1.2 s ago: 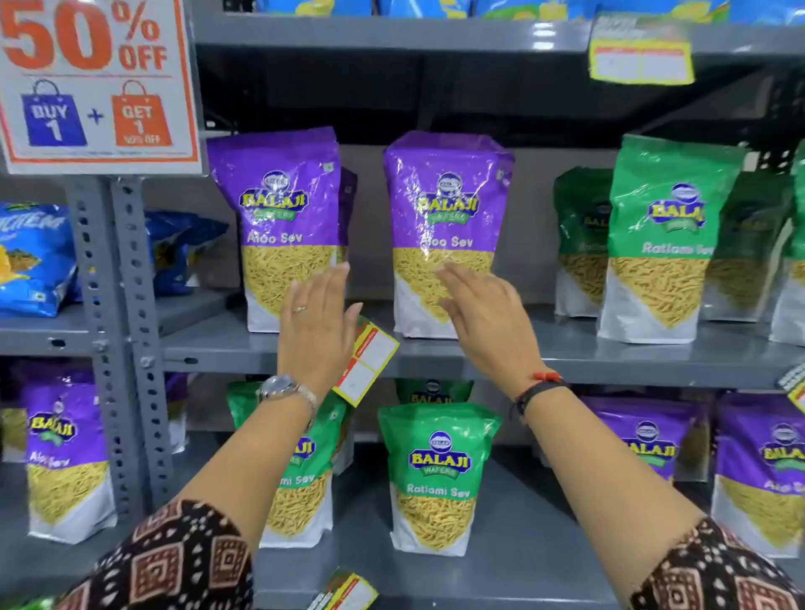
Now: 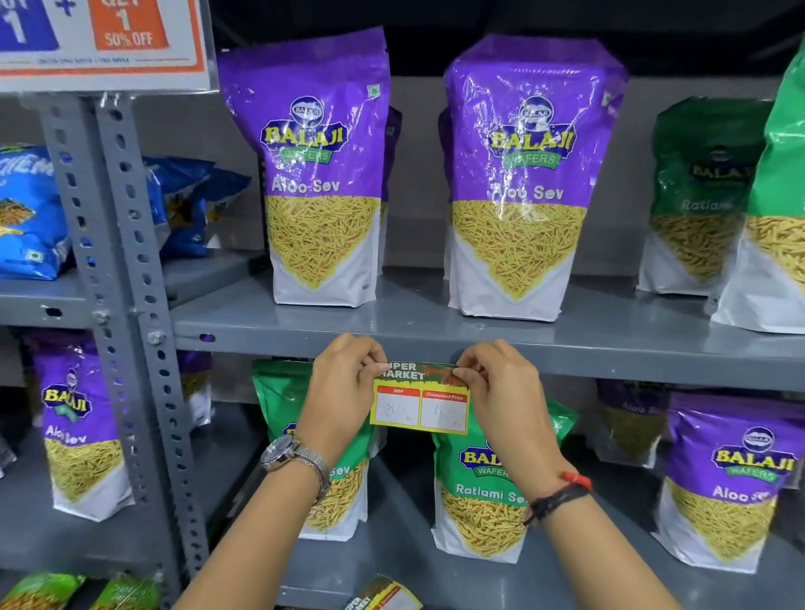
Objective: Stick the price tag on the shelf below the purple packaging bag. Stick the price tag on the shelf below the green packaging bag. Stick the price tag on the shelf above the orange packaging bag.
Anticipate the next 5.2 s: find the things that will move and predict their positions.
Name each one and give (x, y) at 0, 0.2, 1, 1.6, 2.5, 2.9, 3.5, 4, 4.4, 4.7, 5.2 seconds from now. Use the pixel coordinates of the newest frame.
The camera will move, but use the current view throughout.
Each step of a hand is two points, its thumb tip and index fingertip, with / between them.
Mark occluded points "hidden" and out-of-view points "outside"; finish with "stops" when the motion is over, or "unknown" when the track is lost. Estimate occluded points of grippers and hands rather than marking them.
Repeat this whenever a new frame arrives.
yellow supermarket price tag: (420, 397) (425, 384) (429, 374) (429, 374) (429, 374) (429, 374) (429, 374) (429, 374) (429, 374) hidden hidden
yellow supermarket price tag: (385, 597) (385, 597) (385, 597) outside outside stops
left hand: (374, 361)/(383, 367) (377, 347)/(385, 355) (338, 447)/(334, 441) outside outside outside/(361, 609) (355, 609)/(361, 601) (383, 587)/(371, 574) (583, 603)/(557, 560) outside outside
right hand: (467, 366)/(462, 373) (470, 350)/(464, 358) (416, 477)/(418, 470) outside outside outside outside/(422, 606) (460, 597)/(461, 594) outside/(650, 594) outside outside

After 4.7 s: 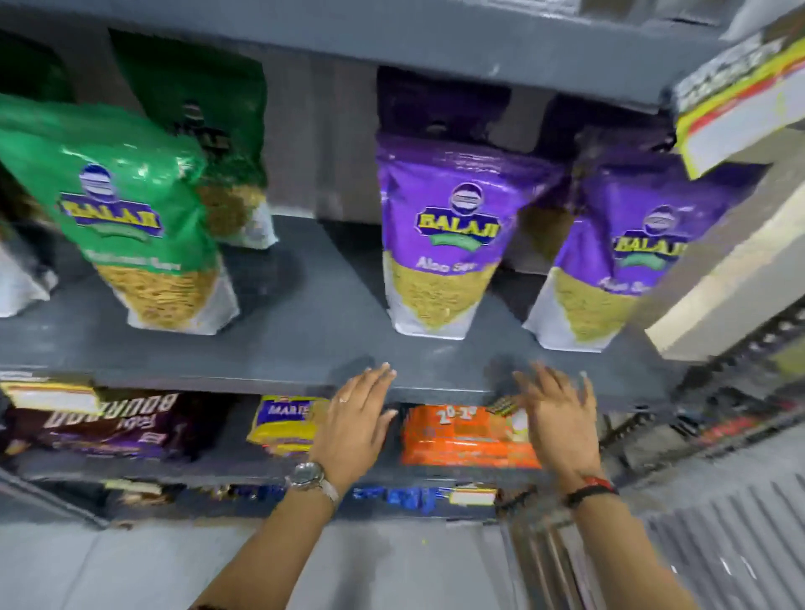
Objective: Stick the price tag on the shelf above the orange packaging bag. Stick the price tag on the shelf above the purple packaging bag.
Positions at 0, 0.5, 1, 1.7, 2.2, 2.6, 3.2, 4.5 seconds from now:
yellow supermarket price tag: (507, 405) (544, 441) (551, 419) (574, 407) (640, 440) stops
yellow supermarket price tag: (745, 98) (745, 98) (745, 98) (745, 98) (745, 98) (745, 98) (724, 166) (692, 129)
left hand: (391, 412)/(389, 376) (483, 424)/(496, 419) (477, 411)/(489, 398) (484, 392)/(488, 393) (491, 373)/(480, 365) (649, 114)/(666, 40) (714, 100)/(740, 95) (647, 56)/(676, 65)
right hand: (532, 415)/(520, 387) (554, 432)/(537, 400) (547, 406)/(541, 408) (553, 400)/(547, 401) (568, 367)/(580, 361) outside outside (784, 89)/outside

